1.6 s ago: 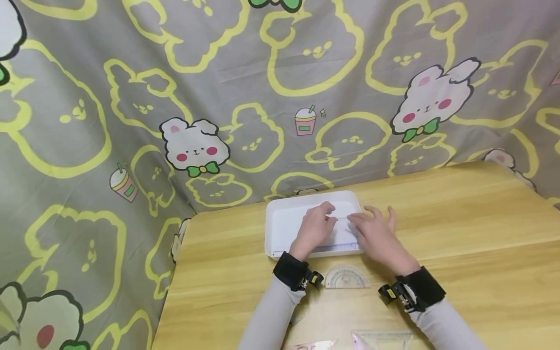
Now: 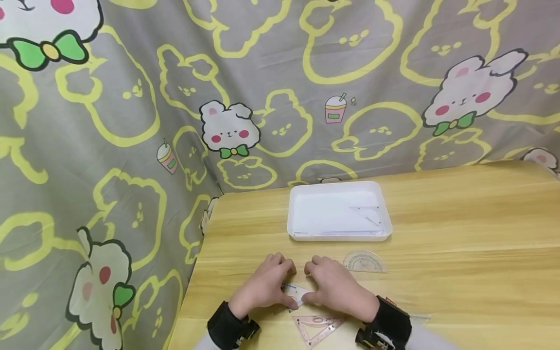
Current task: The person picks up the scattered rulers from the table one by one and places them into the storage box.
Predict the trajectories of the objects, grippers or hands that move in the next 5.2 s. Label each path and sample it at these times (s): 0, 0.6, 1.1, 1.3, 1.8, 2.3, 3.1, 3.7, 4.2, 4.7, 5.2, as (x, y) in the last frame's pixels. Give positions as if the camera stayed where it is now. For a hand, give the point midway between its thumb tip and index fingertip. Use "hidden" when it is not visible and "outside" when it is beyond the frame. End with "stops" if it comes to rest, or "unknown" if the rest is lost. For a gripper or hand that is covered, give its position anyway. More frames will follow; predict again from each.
small blue-tinted triangle ruler: (296, 294) (296, 291) (300, 287) (300, 280) (320, 241) (342, 222) (353, 214) (355, 218) (359, 220) stops
left hand: (302, 293) (306, 291) (307, 287) (307, 278) (318, 231) (340, 211) (350, 204) (352, 210) stops
right hand: (312, 290) (312, 294) (316, 288) (317, 283) (337, 246) (361, 224) (374, 216) (373, 219) (374, 218) (376, 219) (393, 200)

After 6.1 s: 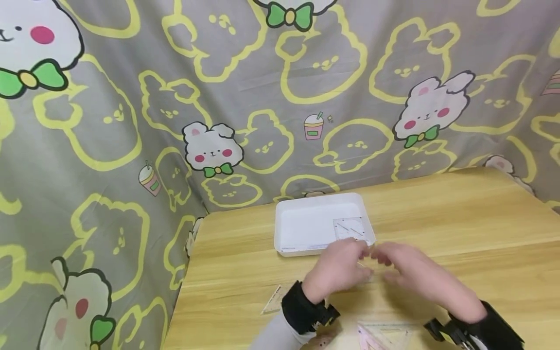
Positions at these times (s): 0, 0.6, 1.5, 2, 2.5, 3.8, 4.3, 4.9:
long clear triangle ruler: (393, 334) (394, 330) (389, 286) (350, 229) (331, 218) (325, 233) stops
left hand: (378, 268) (399, 335) (386, 295) (356, 230) (335, 214) (324, 220) stops
right hand: (382, 271) (398, 331) (393, 280) (355, 223) (342, 201) (338, 215) (340, 214) (340, 211)

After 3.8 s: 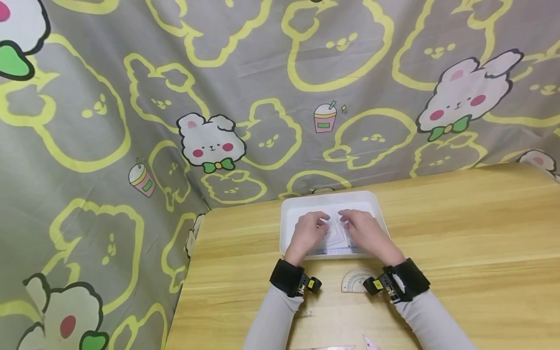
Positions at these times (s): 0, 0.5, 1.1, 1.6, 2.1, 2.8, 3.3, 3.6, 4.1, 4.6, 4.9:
narrow pink triangle ruler: (371, 344) (371, 344) (371, 344) (371, 344) (371, 344) outside (394, 346) (396, 298) (380, 248) (340, 230) (329, 223)
left hand: (334, 223) (336, 226) (335, 224) (353, 224) (377, 281) outside (392, 349) (389, 302) (380, 248) (342, 226) (330, 220)
right hand: (350, 219) (353, 217) (353, 213) (358, 212) (374, 272) outside outside (401, 298) (385, 242) (351, 221) (344, 210)

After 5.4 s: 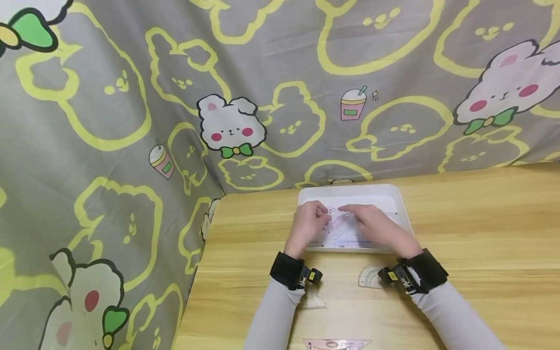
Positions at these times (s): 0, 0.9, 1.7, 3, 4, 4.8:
left hand: (335, 216) (335, 219) (338, 217) (336, 221) (347, 210) (312, 287)
right hand: (354, 213) (361, 207) (358, 211) (357, 213) (364, 208) (325, 288)

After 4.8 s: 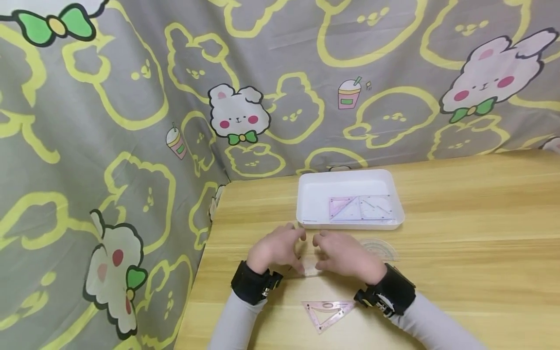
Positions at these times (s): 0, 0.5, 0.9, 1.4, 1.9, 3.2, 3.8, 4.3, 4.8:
small colorless triangle ruler: (306, 269) (304, 270) (305, 269) (312, 241) (325, 206) (318, 205) stops
left hand: (311, 258) (311, 269) (314, 272) (320, 242) (332, 205) (314, 194) (314, 196) (312, 195) (316, 192)
right hand: (323, 259) (318, 272) (321, 273) (329, 244) (343, 205) (333, 192) (332, 196) (332, 197) (337, 190)

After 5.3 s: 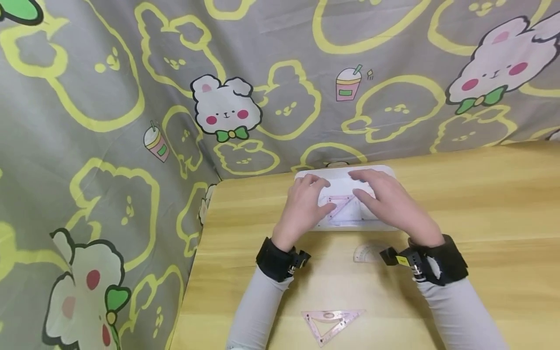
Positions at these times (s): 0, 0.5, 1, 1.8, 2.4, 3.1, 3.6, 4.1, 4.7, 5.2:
wide pink triangle ruler: (329, 323) (329, 323) (333, 319) (342, 321) (337, 232) (317, 210) (322, 212) (321, 209) stops
left hand: (339, 197) (341, 242) (335, 323) (343, 324) (337, 239) (318, 203) (324, 206) (326, 201) (324, 197) (323, 194)
right hand: (358, 183) (347, 256) (348, 311) (364, 311) (362, 228) (335, 203) (338, 201) (332, 208) stops

